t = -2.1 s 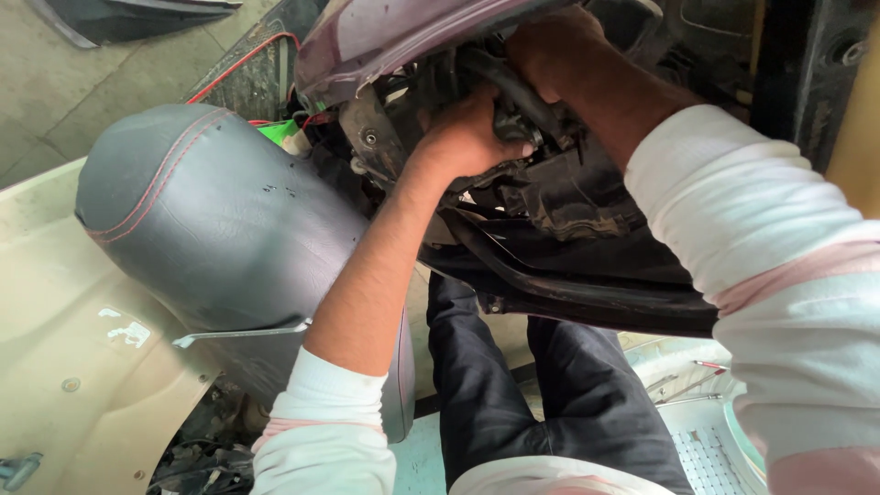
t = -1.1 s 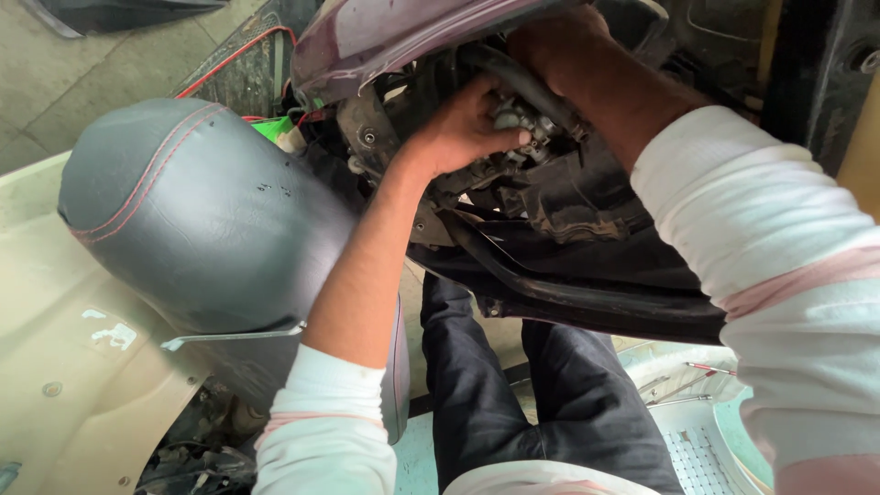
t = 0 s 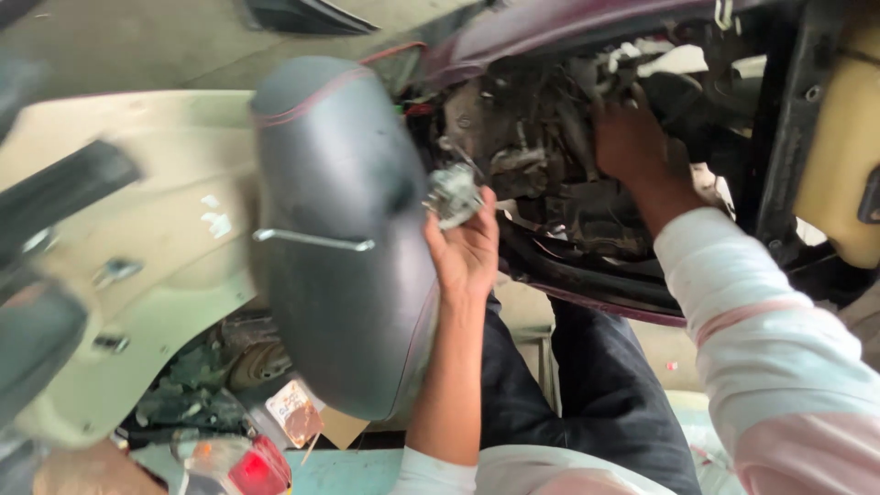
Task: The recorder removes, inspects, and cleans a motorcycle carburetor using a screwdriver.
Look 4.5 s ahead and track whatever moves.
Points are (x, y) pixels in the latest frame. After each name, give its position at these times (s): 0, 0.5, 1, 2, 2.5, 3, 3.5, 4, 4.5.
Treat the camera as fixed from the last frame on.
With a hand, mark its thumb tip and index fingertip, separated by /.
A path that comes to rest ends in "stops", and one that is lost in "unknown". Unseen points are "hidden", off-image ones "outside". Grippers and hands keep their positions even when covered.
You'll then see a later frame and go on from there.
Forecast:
small metal carburetor: (455, 193) (412, 415) outside outside outside outside outside outside outside
left hand: (431, 210)/(453, 185) (379, 418)/(417, 398) outside outside unknown
right hand: (603, 131)/(596, 100) (563, 322)/(560, 284) (640, 467)/(639, 445) (606, 402)/(604, 386) outside outside outside outside outside

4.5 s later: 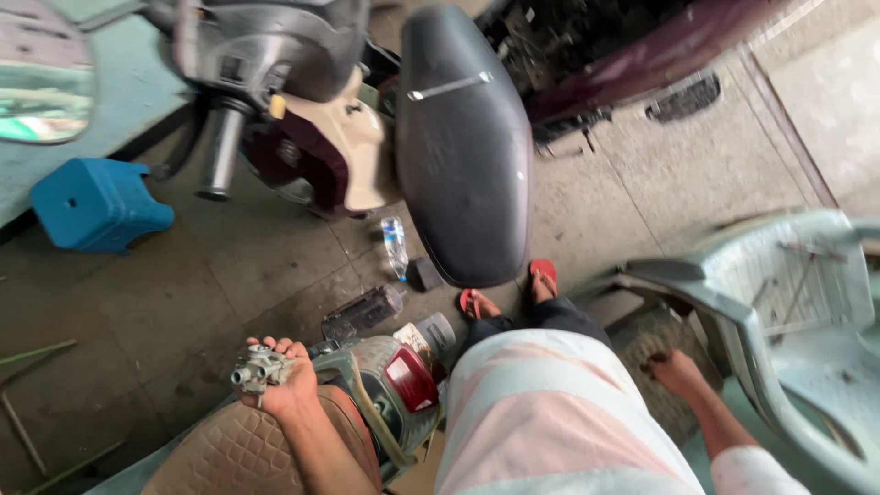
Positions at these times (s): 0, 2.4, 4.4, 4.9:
small metal carburetor: (261, 371) (281, 322) (114, 273) (98, 293)
left hand: (236, 374)/(252, 343) (248, 331)/(262, 297) (85, 281)/(95, 260) (78, 301)/(88, 282)
right hand: (642, 360)/(645, 362) (619, 65)/(637, 63) unknown

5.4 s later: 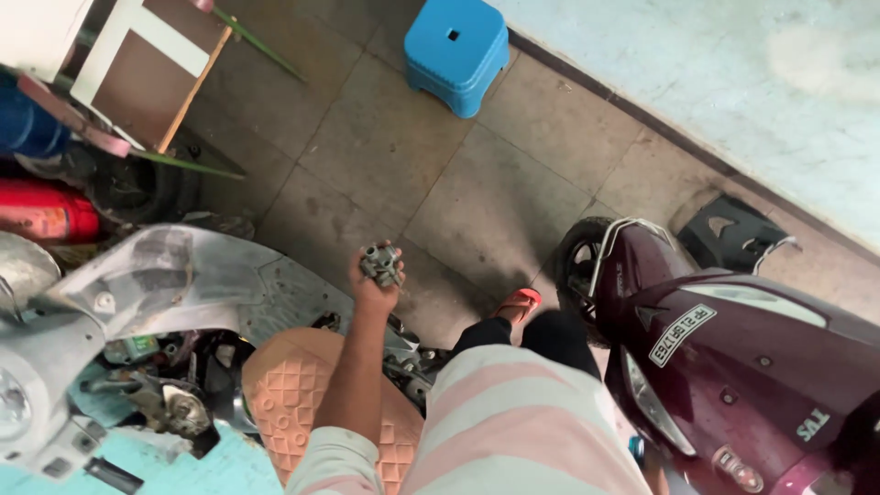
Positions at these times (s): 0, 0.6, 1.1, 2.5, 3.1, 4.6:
small metal carburetor: (381, 264) (522, 104) (688, 84) (495, 195) (480, 197) (463, 177)
blue-handled screwdriver: hidden (588, 334) (603, 255) (445, 160) (448, 143) (428, 188)
left hand: (364, 248)/(389, 243) (517, 77)/(538, 95) (714, 63)/(703, 89) (510, 197)/(496, 204) (493, 203)/(479, 212) (464, 197)/(456, 190)
right hand: (620, 469)/(626, 460) (573, 338)/(571, 336) (598, 239)/(602, 251) (449, 149)/(451, 159) (449, 136)/(455, 145) (406, 187)/(416, 188)

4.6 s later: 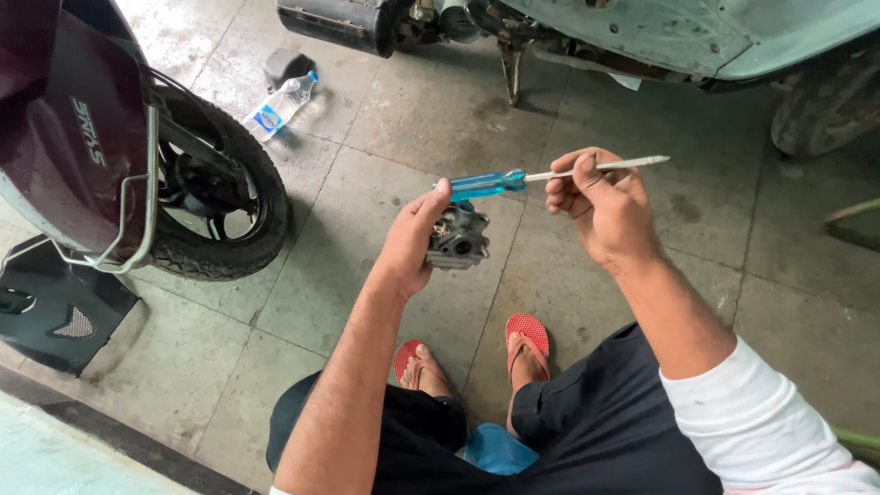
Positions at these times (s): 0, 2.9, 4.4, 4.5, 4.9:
small metal carburetor: (457, 237) (320, 153) outside outside outside
blue-handled screwdriver: (529, 177) (384, 98) outside outside outside
left hand: (440, 181)/(465, 205) (284, 126)/(312, 126) outside outside outside
right hand: (584, 157)/(560, 169) (436, 105)/(429, 104) unknown

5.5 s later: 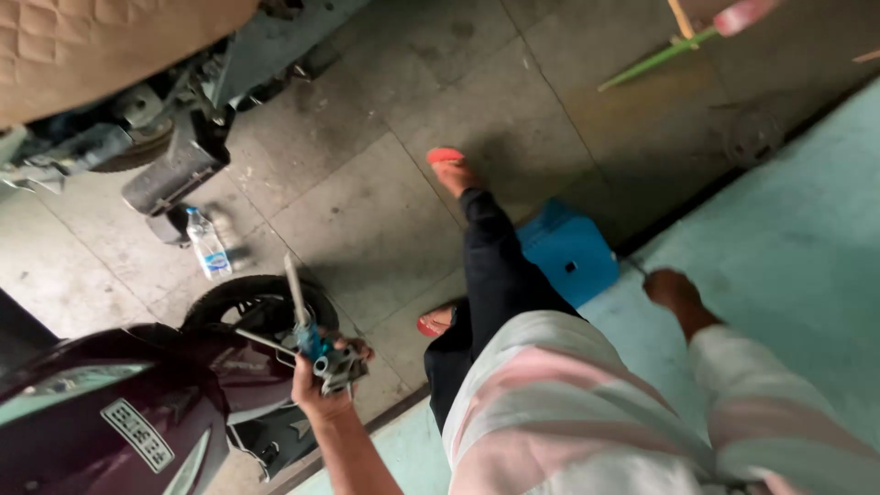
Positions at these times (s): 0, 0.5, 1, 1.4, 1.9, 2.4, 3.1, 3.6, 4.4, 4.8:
small metal carburetor: (340, 367) (378, 162) (370, 103) (377, 80) (368, 91) (366, 62) (382, 71) (352, 61) (340, 51) outside
blue-handled screwdriver: (304, 323) (350, 109) (352, 79) (366, 60) (366, 57) (335, 10) (370, 21) outside outside outside
metal T-handle socket wrench: (638, 268) (579, 247) (536, 232) (508, 222) (486, 190) (460, 140) outside outside outside outside
blue plastic stool: (568, 257) (568, 257) (510, 232) (507, 230) (483, 178) (448, 163) (448, 163) (448, 163) (448, 163) hidden
left hand: (295, 361)/(319, 331) (339, 144)/(360, 131) (347, 90)/(362, 84) (360, 69)/(372, 61) (346, 76)/(366, 75) (338, 50)/(355, 40) (352, 53)/(370, 38) (333, 58)/(332, 42) (339, 42)/(323, 33) outside
right hand: (645, 283)/(648, 285) (562, 229)/(568, 228) (520, 206)/(523, 208) (512, 229)/(511, 232) (503, 179)/(497, 182) (516, 87)/(516, 90) outside outside outside outside

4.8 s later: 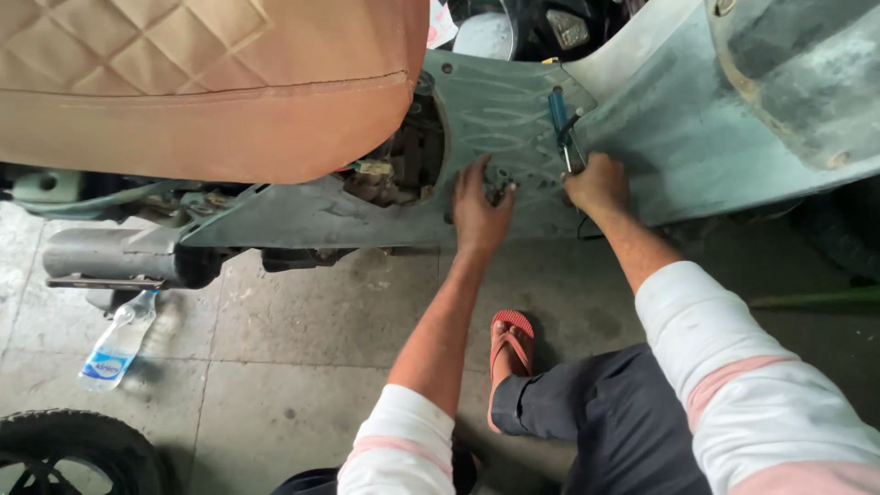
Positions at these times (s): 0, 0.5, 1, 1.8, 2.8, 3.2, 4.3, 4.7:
blue-handled screwdriver: (564, 135) (564, 135) (460, 340) (323, 326) (349, 310) (369, 321) (439, 307) (376, 321)
metal T-handle socket wrench: (579, 162) (586, 169) (503, 265) (490, 403) (424, 322) (469, 242) (555, 193) (555, 193)
left hand: (510, 188)/(485, 156) (524, 203)/(485, 152) (460, 342)/(440, 305) (356, 348)/(342, 337) (387, 342)/(369, 346) (403, 339)/(390, 355) (437, 335)/(449, 322) (384, 337)/(371, 312)
right hand: (565, 174)/(581, 170) (566, 148)/(577, 151) (515, 286)/(513, 283) (476, 336)/(464, 272) (446, 325)/(413, 290) (496, 267)/(486, 246) (459, 265)/(439, 266) (471, 275)/(465, 268)

